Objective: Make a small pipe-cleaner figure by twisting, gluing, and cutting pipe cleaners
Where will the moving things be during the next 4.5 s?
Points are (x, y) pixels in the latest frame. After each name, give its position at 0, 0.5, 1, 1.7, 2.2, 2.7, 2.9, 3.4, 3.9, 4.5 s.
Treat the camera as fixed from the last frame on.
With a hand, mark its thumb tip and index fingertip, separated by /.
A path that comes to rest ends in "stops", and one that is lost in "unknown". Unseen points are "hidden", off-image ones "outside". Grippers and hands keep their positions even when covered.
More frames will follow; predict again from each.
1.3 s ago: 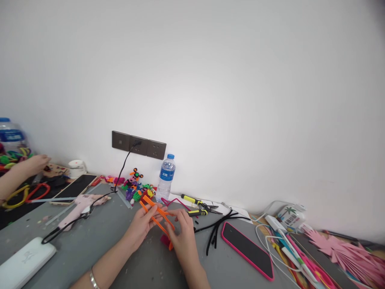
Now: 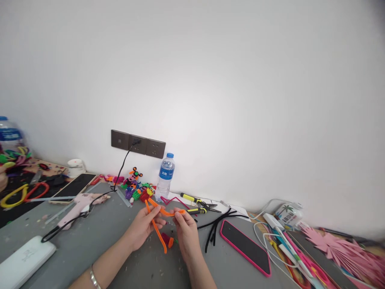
orange pipe cleaner: (167, 214) (168, 216) (171, 222) (171, 220) (167, 227) (170, 220) (171, 218) (181, 210) (168, 215) (166, 222)
orange pipe cleaner: (156, 227) (154, 221) (154, 227) (150, 230) (151, 232) (149, 228) (149, 227) (148, 225) (147, 223) (149, 216)
left hand: (162, 207)/(164, 209) (157, 202)/(158, 203) (165, 209)/(165, 213) (162, 206)/(165, 212) (164, 208)/(169, 211) (162, 205)/(162, 211) (164, 207)/(162, 208) (158, 202)/(158, 204) (154, 199)/(153, 199) (141, 194)/(147, 196)
right hand: (177, 212)/(174, 210) (177, 212)/(179, 219) (182, 210)/(180, 217) (182, 209)/(180, 214) (177, 212)/(176, 218) (183, 209)/(180, 214) (185, 208)/(182, 212) (192, 207)/(191, 210) (180, 210)/(183, 213) (184, 210)/(184, 207)

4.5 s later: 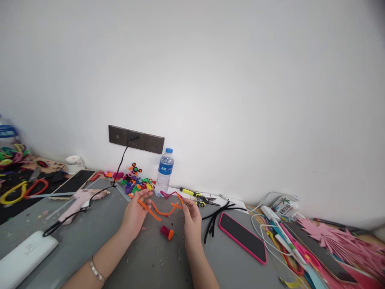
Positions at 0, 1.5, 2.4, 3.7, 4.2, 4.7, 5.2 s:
orange pipe cleaner: (149, 210) (173, 201) (184, 204) (180, 205) (185, 202) (188, 201) (178, 204)
left hand: (140, 189)/(147, 190) (159, 198)/(157, 198) (169, 215)/(164, 217) (159, 199)/(159, 206) (167, 208)/(165, 216) (168, 210)/(167, 215) (161, 199)/(161, 203)
right hand: (184, 203)/(183, 201) (190, 200)/(186, 202) (188, 200)/(180, 198) (181, 204)/(176, 206) (183, 203)/(177, 201) (189, 202)/(186, 202) (180, 205)/(175, 205)

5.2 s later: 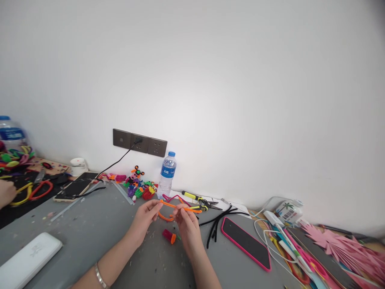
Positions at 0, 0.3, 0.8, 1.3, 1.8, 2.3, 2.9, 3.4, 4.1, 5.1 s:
orange pipe cleaner: (180, 208) (180, 208) (187, 208) (188, 207) (186, 207) (173, 197) (174, 206) stops
short black pipe cleaner: hidden hidden hidden hidden hidden (193, 222) (190, 221) (185, 213) (170, 214) (171, 214)
left hand: (164, 202)/(163, 206) (161, 201)/(161, 205) (172, 219)/(170, 227) (166, 204)/(166, 208) (171, 213)/(169, 220) (167, 211)/(164, 217) (164, 211)/(162, 215) (166, 212)/(165, 213) (170, 214)/(168, 220) (171, 215)/(169, 220)
right hand: (183, 209)/(177, 209) (182, 208)/(177, 209) (188, 207)/(180, 210) (190, 206)/(185, 209) (190, 206)/(183, 206) (198, 203)/(194, 203) (192, 223)/(193, 223) (186, 216)/(183, 210) (170, 218)/(172, 221) (175, 216)/(173, 216)

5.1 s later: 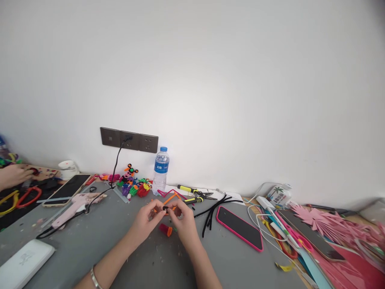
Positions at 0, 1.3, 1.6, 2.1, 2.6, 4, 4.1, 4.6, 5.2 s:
left hand: (165, 210)/(164, 215) (165, 206)/(162, 210) (163, 205)/(161, 211) (163, 206)/(161, 209) (164, 207)/(162, 209) (162, 204)/(162, 208) stops

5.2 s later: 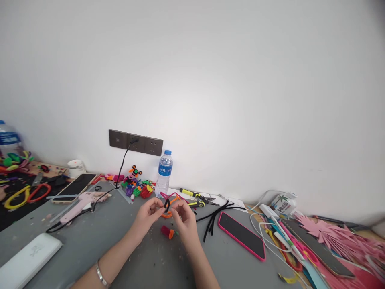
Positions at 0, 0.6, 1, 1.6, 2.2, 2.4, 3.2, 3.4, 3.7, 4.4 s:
short black pipe cleaner: (167, 206) (167, 206) (166, 206) (164, 212) (164, 213) (165, 211) (171, 208) stops
left hand: (166, 208)/(163, 208) (168, 211)/(164, 209) (167, 212)/(165, 211) (165, 205)/(163, 215) (165, 206)/(163, 215) (164, 203)/(162, 213) (169, 216)/(171, 207) (167, 213)/(169, 201) (167, 213)/(165, 205) (168, 214)/(171, 212)
right hand: (173, 208)/(172, 210) (170, 214)/(167, 212) (170, 216)/(167, 215) (169, 220)/(165, 219) (166, 218)/(167, 221) (168, 214)/(169, 218) (172, 210)/(173, 211) (170, 210)/(171, 205) (170, 209)/(172, 213) (171, 209)/(173, 213)

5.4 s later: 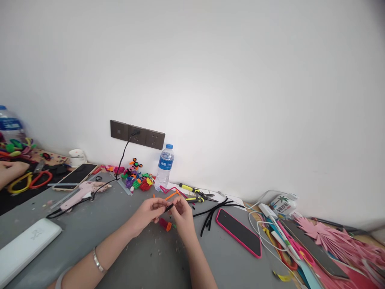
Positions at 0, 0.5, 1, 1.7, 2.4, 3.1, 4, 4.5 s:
short black pipe cleaner: (169, 207) (165, 202) (169, 197) (168, 196) (172, 192) (172, 196) (172, 199) (172, 200)
left hand: (168, 207)/(170, 206) (159, 194)/(160, 193) (162, 197)/(163, 197) (156, 189)/(156, 192) (163, 200)/(161, 201) (170, 204)/(172, 212) stops
right hand: (169, 204)/(173, 207) (167, 207)/(170, 210) (180, 198)/(177, 204) (181, 199)/(179, 199) (187, 195)/(187, 191) (180, 198)/(179, 192) (182, 198)/(179, 194) (186, 196)/(180, 197)

